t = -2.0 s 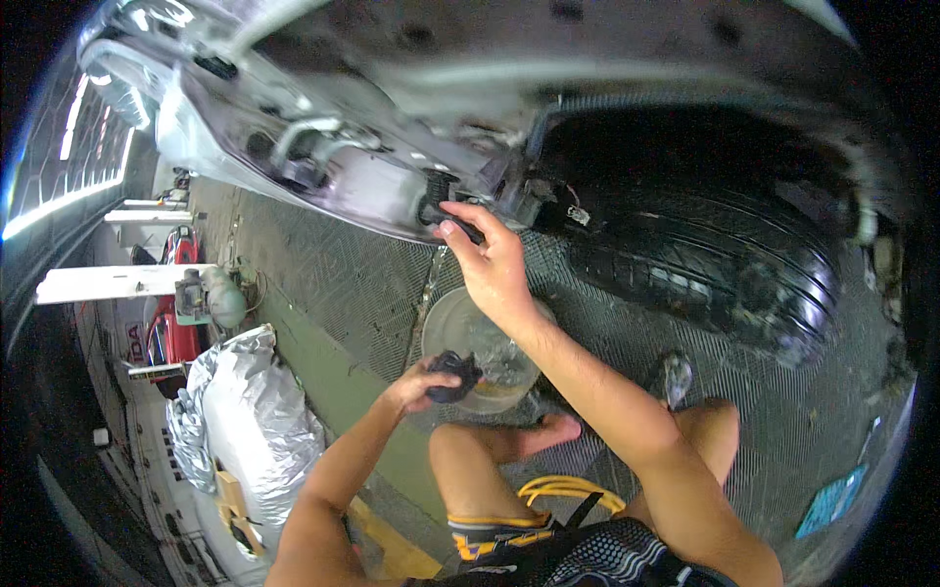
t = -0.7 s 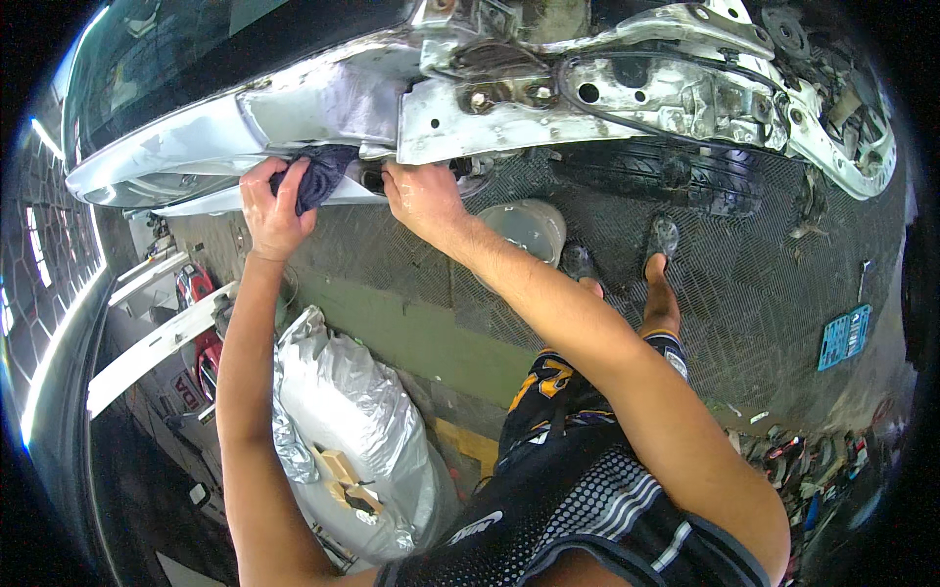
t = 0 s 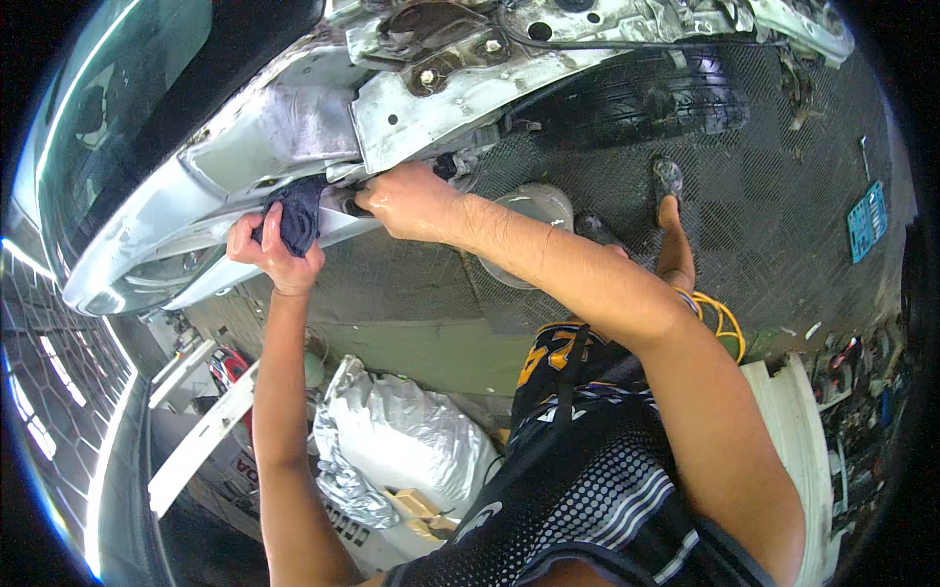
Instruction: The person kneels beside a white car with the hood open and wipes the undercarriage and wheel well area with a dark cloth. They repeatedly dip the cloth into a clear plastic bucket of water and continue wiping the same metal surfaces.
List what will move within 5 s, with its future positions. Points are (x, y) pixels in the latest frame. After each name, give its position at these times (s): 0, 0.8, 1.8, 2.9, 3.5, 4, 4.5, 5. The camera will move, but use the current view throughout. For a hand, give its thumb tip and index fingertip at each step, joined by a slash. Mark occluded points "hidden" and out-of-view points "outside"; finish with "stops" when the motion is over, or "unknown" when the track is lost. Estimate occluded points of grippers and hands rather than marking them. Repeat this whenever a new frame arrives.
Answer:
right hand: (384, 211)/(382, 207) (400, 207)/(388, 191) (371, 200)/(387, 193) (365, 200)/(372, 201) (364, 209)/(367, 205) (371, 205)/(385, 201) (358, 196)/(374, 196) (359, 197)/(375, 201)

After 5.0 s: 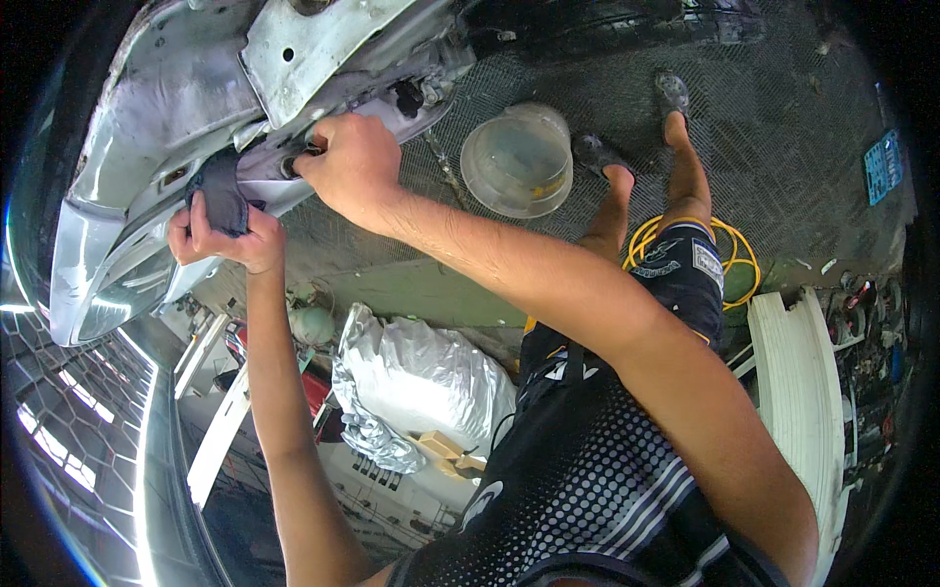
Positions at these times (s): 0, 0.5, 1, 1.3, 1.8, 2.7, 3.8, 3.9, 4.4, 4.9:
dark navy cloth: (220, 191) (222, 193) (215, 239) (508, 192) (312, 186) (574, 313) (568, 146) (569, 164) (340, 181) (224, 199)
small folded piece of dark sandpaper: (304, 150) (311, 145) (542, 96) (712, 65) (853, 146) hidden (685, 128) (680, 130) (528, 122) (307, 164)
left hand: (242, 202)/(195, 193) (245, 201)/(198, 194) (204, 255)/(181, 248) (471, 160)/(470, 142) (331, 190)/(304, 181) (592, 314)/(558, 317) (568, 143)/(559, 140) (559, 151)/(565, 150) (340, 167)/(323, 159) (242, 191)/(216, 198)
right hand: (305, 156)/(324, 155) (302, 152)/(320, 151) (531, 99)/(549, 116) (713, 68)/(723, 84) (856, 147)/(861, 161) unknown

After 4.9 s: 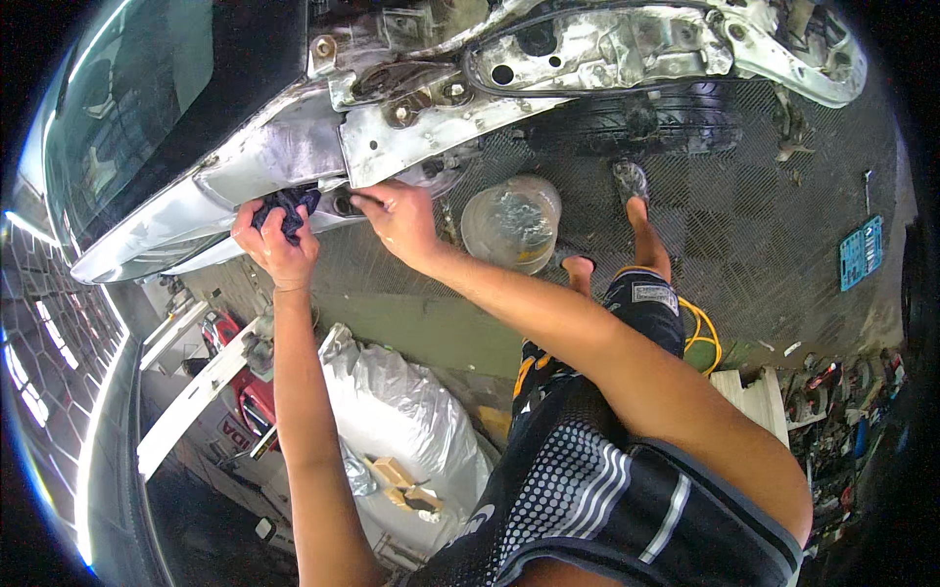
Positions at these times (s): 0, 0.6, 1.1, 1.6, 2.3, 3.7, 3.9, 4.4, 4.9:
small folded piece of dark sandpaper: (352, 201) (337, 204) (355, 203) (374, 202) (337, 206) (331, 205) (330, 203) (366, 206) (353, 199)
right hand: (360, 201)/(357, 187) (348, 208)/(334, 201) (352, 211)/(350, 203) (380, 211)/(379, 188) (355, 217)/(347, 203) (356, 219)/(351, 213) (350, 216)/(347, 211) (388, 222)/(377, 200) (372, 217)/(374, 206)

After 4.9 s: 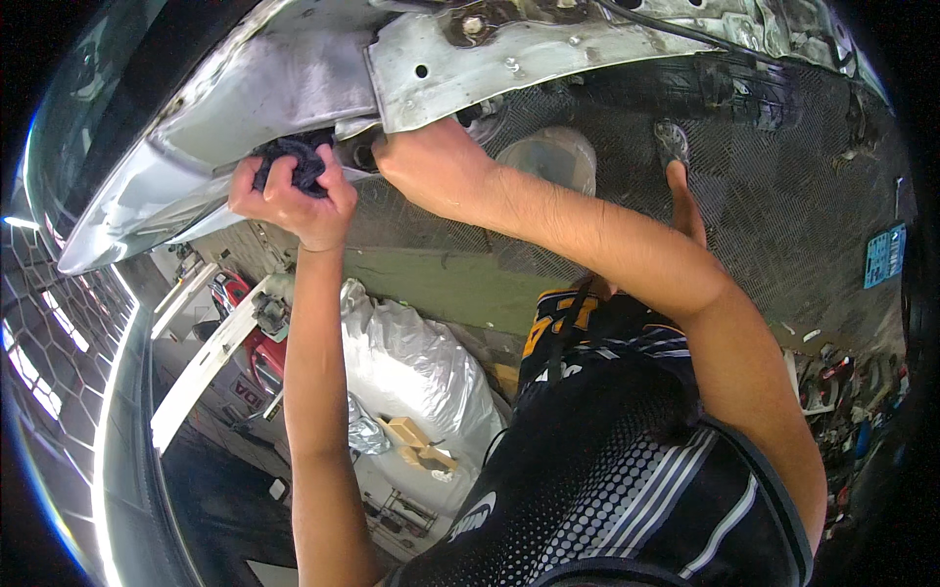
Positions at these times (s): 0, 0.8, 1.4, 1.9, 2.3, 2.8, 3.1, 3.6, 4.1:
dark navy cloth: (294, 163) (298, 158) (305, 145) (308, 145) (302, 146) (416, 251) (553, 292) (527, 334) (525, 362)
small folded piece of dark sandpaper: (376, 148) (363, 148) (366, 146) (358, 146) (463, 136) (727, 173) (725, 174) (415, 172) (334, 175)
left hand: (321, 152)/(291, 154) (324, 140)/(293, 148) (313, 138)/(293, 135) (314, 135)/(296, 135) (315, 134)/(292, 136) (398, 229)/(392, 222) (536, 262)/(545, 263) (519, 312)/(518, 318) (513, 338)/(506, 347)
right hand: (400, 169)/(402, 156) (389, 163)/(390, 150) (390, 154)/(384, 143) (391, 163)/(389, 157) (476, 155)/(471, 142) (722, 175)/(723, 165) (723, 177)/(721, 166) (446, 193)/(429, 162) (357, 190)/(334, 176)

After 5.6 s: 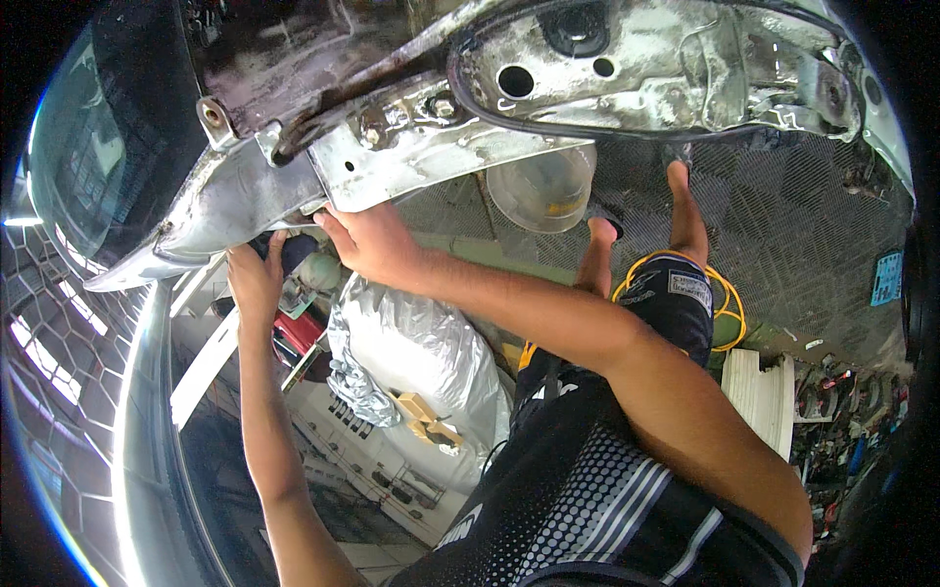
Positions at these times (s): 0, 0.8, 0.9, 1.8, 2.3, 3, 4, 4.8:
left hand: (281, 232)/(236, 222) (281, 231)/(245, 227) (280, 231)/(241, 226) (284, 221)/(239, 218) (280, 220)/(240, 222) (276, 228)/(237, 218) (281, 244)/(262, 237) (275, 251)/(264, 238)
right hand: (321, 223)/(324, 213) (337, 222)/(340, 211) (343, 215)/(345, 206) (342, 204)/(345, 189) (330, 208)/(341, 208) (349, 221)/(339, 202) (368, 228)/(359, 216) (353, 217)/(355, 201)

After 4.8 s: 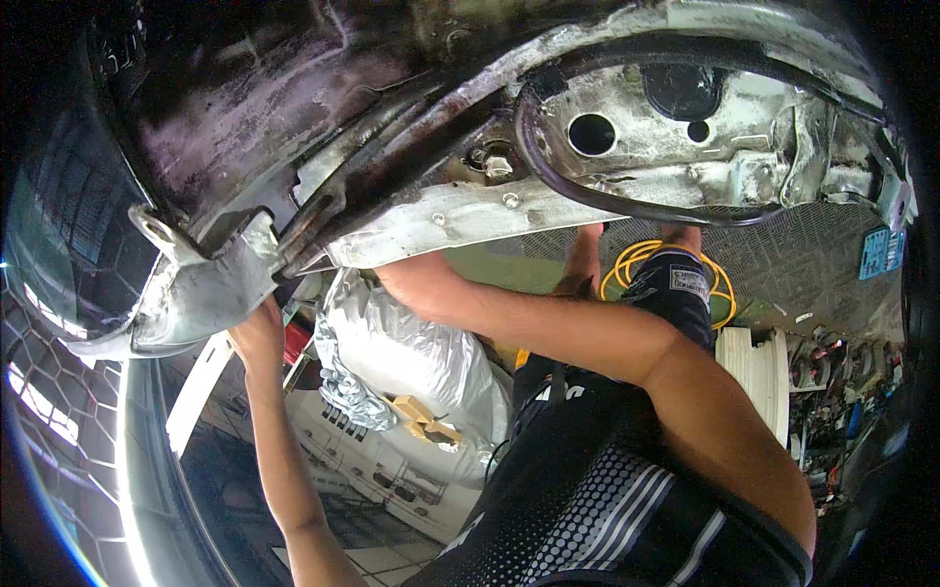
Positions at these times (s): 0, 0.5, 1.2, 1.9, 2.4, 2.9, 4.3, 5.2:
left hand: (260, 285)/(247, 272) (264, 268)/(239, 268) (261, 266)/(220, 265) (262, 270)/(242, 271) (264, 263)/(234, 267) (266, 264)/(230, 268) (265, 268)/(225, 266) (267, 277)/(253, 267)
right hand: (345, 249)/(345, 229) (323, 256)/(333, 225) (312, 258)/(316, 240) (364, 251)/(356, 224) (355, 256)/(350, 229) (372, 241)/(370, 210) (437, 205)/(423, 182) (441, 228)/(417, 203)

